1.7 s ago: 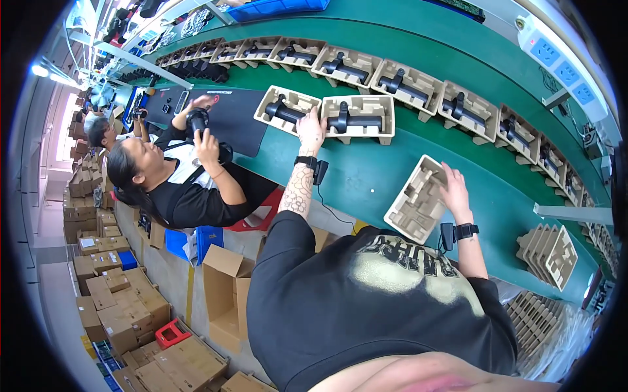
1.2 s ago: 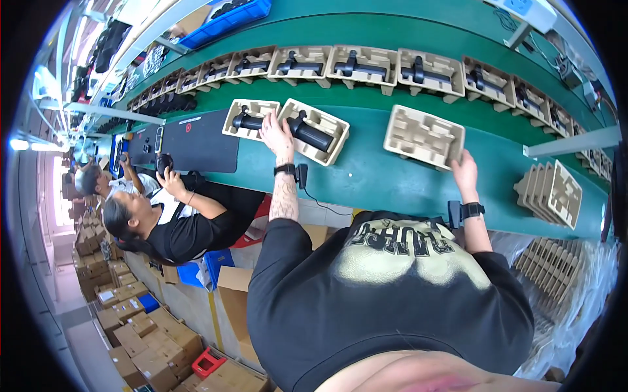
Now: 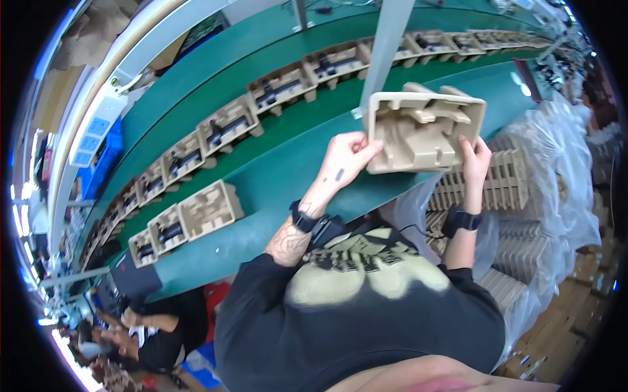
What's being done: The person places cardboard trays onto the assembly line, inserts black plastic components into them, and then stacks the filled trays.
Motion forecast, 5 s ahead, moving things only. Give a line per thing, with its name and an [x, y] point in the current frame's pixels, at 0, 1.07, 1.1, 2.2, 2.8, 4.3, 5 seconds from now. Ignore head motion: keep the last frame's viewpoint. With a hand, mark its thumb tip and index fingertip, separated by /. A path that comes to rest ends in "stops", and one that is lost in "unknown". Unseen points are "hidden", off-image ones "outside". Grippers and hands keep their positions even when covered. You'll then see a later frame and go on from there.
molded cardboard tray: hidden [410, 131] [408, 131] [366, 165] [323, 133] [326, 145] [326, 145]
molded cardboard tray: [425, 130] [408, 156] [405, 158] [372, 205] [372, 205] [372, 205] [227, 244]
molded cardboard tray: hidden hidden hidden hidden [351, 182] [254, 251] [322, 207]
left hand: [379, 131]/[367, 138] [290, 160]/[283, 149] [297, 150]/[290, 142] [323, 190]/[317, 210] [301, 168]/[297, 176] [223, 274]/[226, 278] [212, 259]/[204, 255]
right hand: [462, 133]/[463, 123] [444, 138]/[445, 128] [445, 136]/[445, 126] [420, 162]/[414, 136] [358, 121]/[356, 106] [290, 225]/[269, 201] [348, 191]/[349, 177]

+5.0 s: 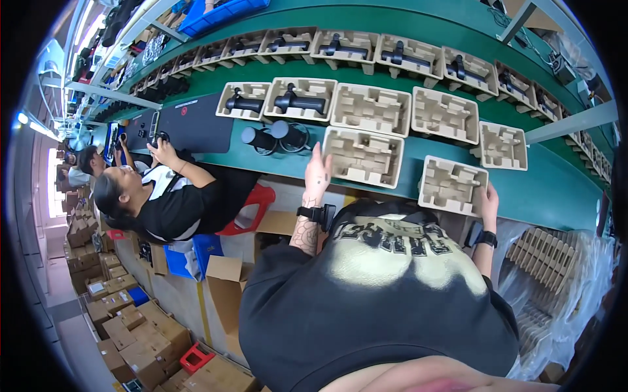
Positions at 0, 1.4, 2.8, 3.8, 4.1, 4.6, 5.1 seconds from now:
molded cardboard tray: [453, 186] [442, 172] stops
black plastic component: [289, 135] [363, 109] stops
black plastic component: [258, 139] [257, 139] [353, 158] stops
black plastic component: hidden hidden [248, 139] [248, 147] [240, 182] [271, 140] [397, 162]
black plastic component: hidden hidden hidden [284, 154] [372, 100] [435, 116] [438, 111]
left hand: [331, 161]/[321, 152] [255, 134]/[243, 129] [347, 161]/[347, 144] [252, 140]/[237, 131] [233, 193]/[228, 197] [243, 157]/[255, 147] [383, 170]/[389, 183]
right hand: [485, 190]/[489, 180] [372, 116]/[368, 95] [361, 165]/[355, 148] [297, 154]/[279, 144] [396, 116]/[403, 92] [441, 116]/[450, 105] [397, 184]/[402, 153]

